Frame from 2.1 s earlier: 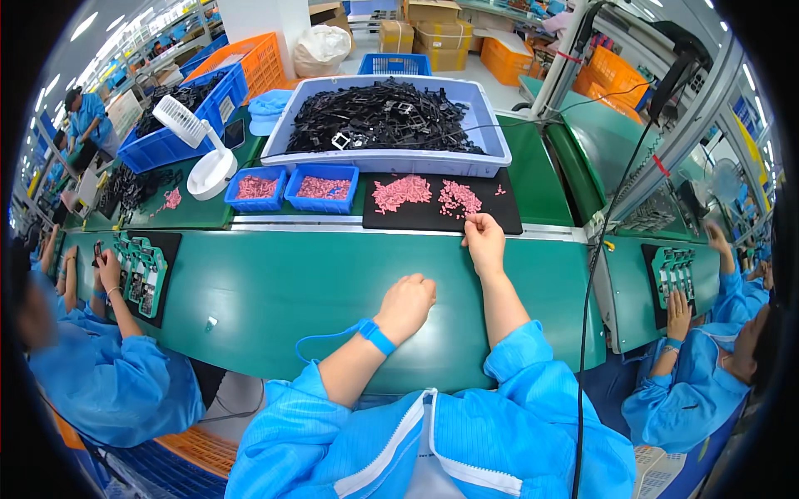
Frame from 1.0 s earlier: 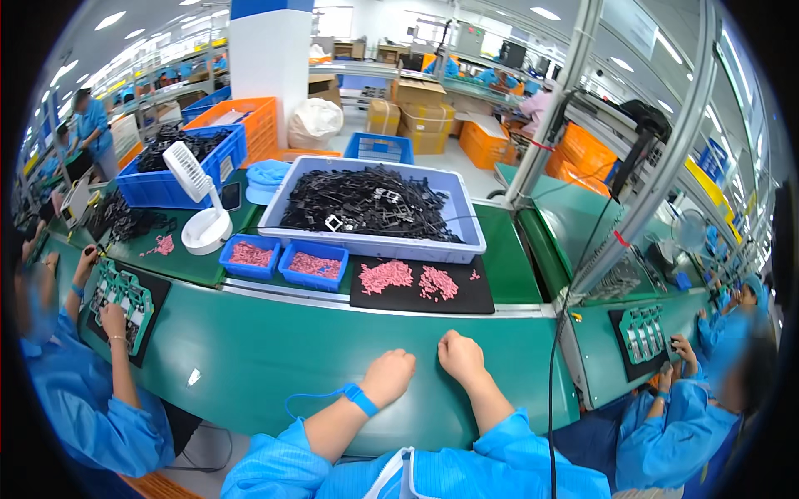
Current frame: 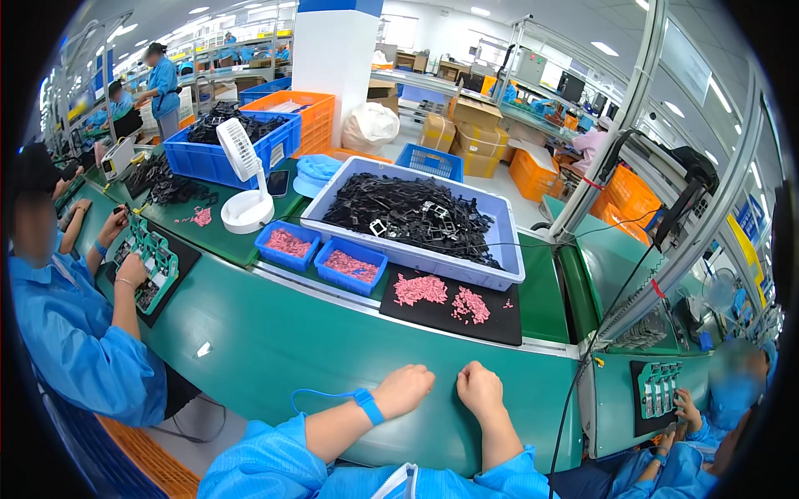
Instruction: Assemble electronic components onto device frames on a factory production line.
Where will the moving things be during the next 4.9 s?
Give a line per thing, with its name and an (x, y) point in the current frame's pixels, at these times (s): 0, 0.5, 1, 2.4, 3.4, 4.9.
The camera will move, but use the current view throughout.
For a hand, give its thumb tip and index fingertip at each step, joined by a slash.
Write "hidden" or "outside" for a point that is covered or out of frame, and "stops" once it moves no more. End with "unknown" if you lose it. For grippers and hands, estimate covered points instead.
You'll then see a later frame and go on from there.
black tray with four green device frames: (151, 267) (151, 267) (151, 267) (151, 267) (151, 267) (280, 356)
left hand: (428, 388)/(424, 388) (430, 389)/(428, 387) (426, 392)/(425, 390) (411, 393)/(409, 391) (341, 413)/(339, 412) (221, 322)/(219, 325)
right hand: (462, 374)/(465, 375) (465, 375)/(469, 375) (463, 378)/(467, 378) (449, 383)/(449, 375) (451, 377)/(452, 376) (461, 356)/(463, 359)

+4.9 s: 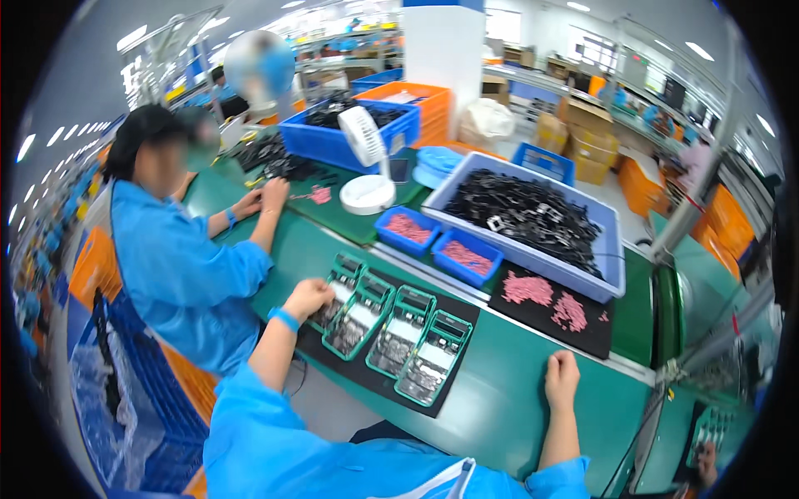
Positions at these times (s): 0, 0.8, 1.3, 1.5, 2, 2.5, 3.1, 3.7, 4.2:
black tray with four green device frames: (385, 333) (455, 394) (474, 390) stops
left hand: (334, 295)/(331, 298) (371, 440)/(376, 441) (427, 470)/(429, 470) (431, 474)/(429, 478) (401, 471)/(401, 471) (402, 375)/(404, 368) (512, 363)/(511, 360) (504, 371)/(503, 368) (492, 361)/(492, 356)
right hand: (554, 359)/(555, 362) (567, 369)/(567, 371) (557, 337)/(560, 337) (552, 332)/(554, 333) (544, 341)/(545, 340) (543, 346)/(541, 341) (540, 354)/(538, 342) (538, 353)/(535, 342) (556, 325)/(561, 329)

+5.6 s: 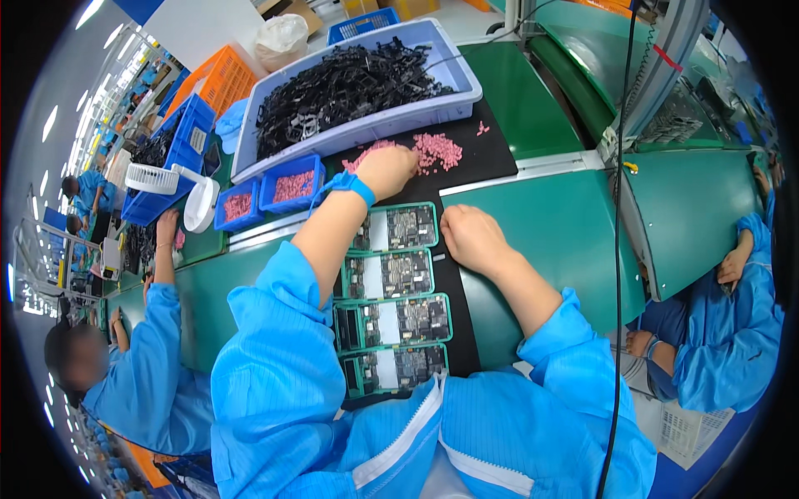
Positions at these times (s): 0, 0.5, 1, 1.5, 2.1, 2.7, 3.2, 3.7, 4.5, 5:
left hand: (410, 174)/(409, 170) (402, 273)/(402, 269) (421, 297)/(417, 294) (425, 310)/(421, 307) (425, 308)/(423, 305) (372, 227)/(374, 223) (354, 187)/(353, 184) (352, 176)/(351, 175) (411, 228)/(412, 225) (407, 226)/(410, 223)
right hand: (448, 228)/(450, 225) (449, 221)/(452, 219) (451, 223)/(453, 218) (457, 312)/(456, 310) (443, 351)/(442, 347) (447, 326)/(440, 320) (384, 193)/(385, 190) (377, 178)/(382, 176) (457, 248)/(461, 247) (456, 248)/(458, 246)

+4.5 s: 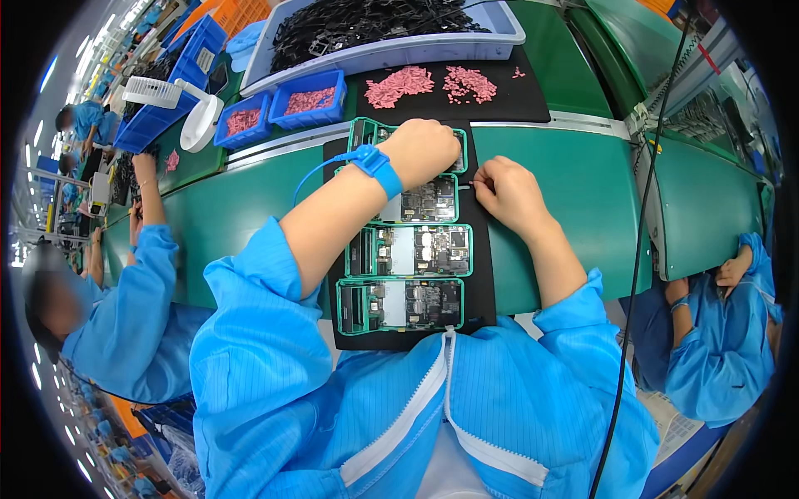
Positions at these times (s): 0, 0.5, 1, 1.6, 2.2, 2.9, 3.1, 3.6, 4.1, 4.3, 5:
black tray with four green device frames: (407, 228) (407, 228) (407, 228) (407, 228) (407, 228) (407, 228) (407, 228) (407, 228) (407, 228) (407, 228) (430, 224)
left hand: (434, 156)/(435, 153) (430, 154)/(434, 151) (422, 165)/(433, 159) (403, 134)/(410, 122) (319, 145)/(320, 141) (324, 146)/(324, 140) (325, 147)/(324, 140) (327, 147)/(326, 139) (327, 145)/(327, 138) (326, 147)/(325, 140) (333, 142)/(331, 136)
right hand: (480, 184)/(484, 184) (479, 184)/(481, 182) (479, 183)/(480, 182) (449, 209)/(450, 207) (445, 204)/(446, 201) (469, 215)/(440, 209) (473, 210)/(442, 205) (470, 211)/(442, 207) (474, 216)/(444, 207) (476, 209)/(446, 204) (459, 136)/(472, 133)

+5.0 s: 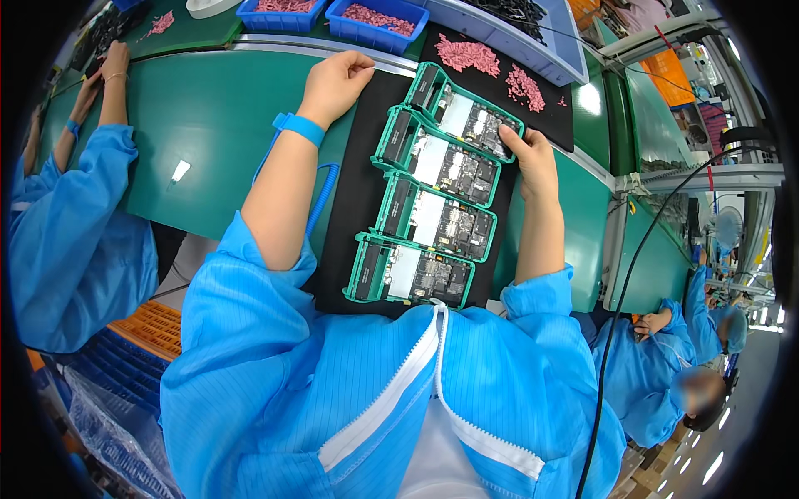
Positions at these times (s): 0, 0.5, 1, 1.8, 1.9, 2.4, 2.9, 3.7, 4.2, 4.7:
black tray with four green device frames: (432, 193) (479, 222) (536, 241) (500, 224) stops
left hand: (368, 72)/(366, 65) (297, 88)/(300, 83) (239, 93)/(243, 87) (249, 92)/(250, 92) (250, 92)/(250, 92) (349, 81)/(347, 79) (353, 83)/(349, 85) (333, 144)/(331, 143) stops
right hand: (499, 126)/(504, 129) (573, 218)/(579, 216) (587, 283)/(590, 289) (383, 88)/(386, 84) (381, 86)/(383, 84) (376, 88)/(380, 90) (375, 87)/(379, 89) (381, 97)/(382, 95) stops

